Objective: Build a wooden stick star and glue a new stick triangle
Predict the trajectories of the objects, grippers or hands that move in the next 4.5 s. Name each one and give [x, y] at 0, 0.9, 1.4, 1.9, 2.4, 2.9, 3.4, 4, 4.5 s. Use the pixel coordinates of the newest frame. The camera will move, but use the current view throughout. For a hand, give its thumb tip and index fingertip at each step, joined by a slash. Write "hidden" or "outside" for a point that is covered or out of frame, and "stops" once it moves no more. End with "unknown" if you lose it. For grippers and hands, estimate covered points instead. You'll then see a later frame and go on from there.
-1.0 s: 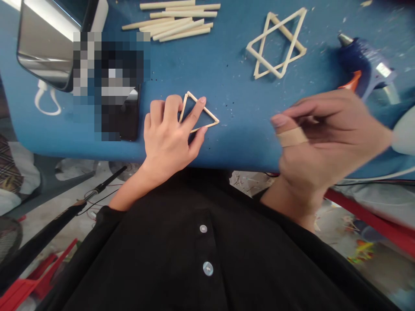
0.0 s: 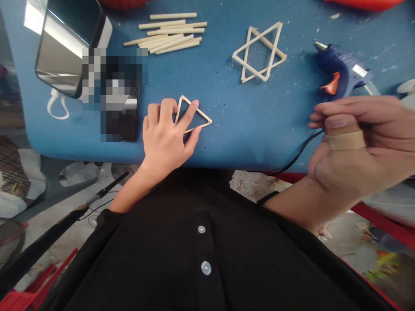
left hand: [196, 129]/[194, 103] [194, 124]/[192, 99] [194, 122]/[190, 97] [192, 119]/[185, 94] [194, 123]/[190, 90] [189, 126]/[169, 74] stops

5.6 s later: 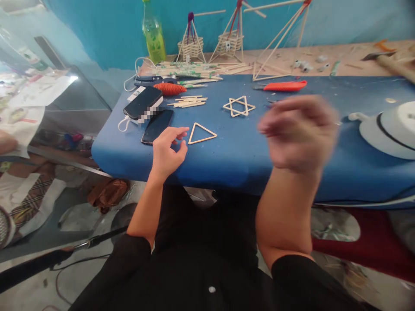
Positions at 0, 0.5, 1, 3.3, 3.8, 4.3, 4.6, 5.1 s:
left hand: [181, 141]/[190, 130] [178, 138]/[193, 130] [188, 131]/[200, 125] [209, 130]/[204, 137] [207, 131]/[203, 137] [204, 134]/[202, 138] [202, 136]/[202, 137] [202, 135]/[208, 130]

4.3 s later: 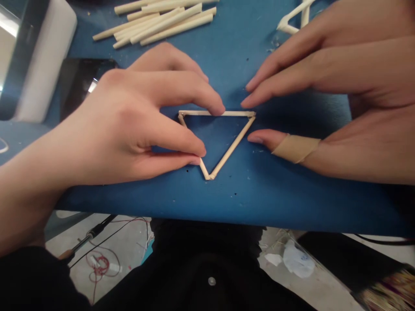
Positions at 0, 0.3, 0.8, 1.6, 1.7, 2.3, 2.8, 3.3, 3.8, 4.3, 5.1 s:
wooden stick triangle: [215, 136] [214, 134] [215, 134] [215, 134] [215, 134] [219, 134] [222, 134] [227, 135] [229, 139] [227, 143] [222, 141]
left hand: [205, 154]/[199, 155] [198, 155]/[199, 152] [199, 152]/[214, 133] [198, 148]/[240, 105] [196, 148]/[242, 93] unknown
right hand: [246, 139]/[243, 111] [247, 133]/[233, 115] [245, 124]/[228, 115] [248, 125]/[237, 115] [251, 128]/[237, 113] [245, 153]/[227, 128] [274, 124]/[238, 114] [289, 102]/[241, 104] [285, 115]/[249, 122] [271, 142]/[245, 161] [263, 115]/[239, 117]

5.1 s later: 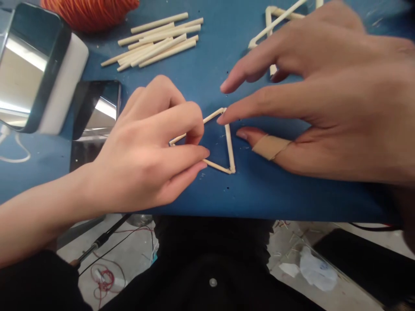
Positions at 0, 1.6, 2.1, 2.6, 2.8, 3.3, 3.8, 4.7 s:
wooden stick triangle: [210, 141] [220, 136] [219, 137] [215, 144] [216, 135] [203, 132] [195, 130] [194, 132]
right hand: [238, 117]/[223, 120] [233, 99]/[230, 108] [232, 102]/[233, 107] [237, 154]/[226, 157] [239, 144]/[224, 155] [231, 129]/[220, 143] [247, 160]/[238, 161] unknown

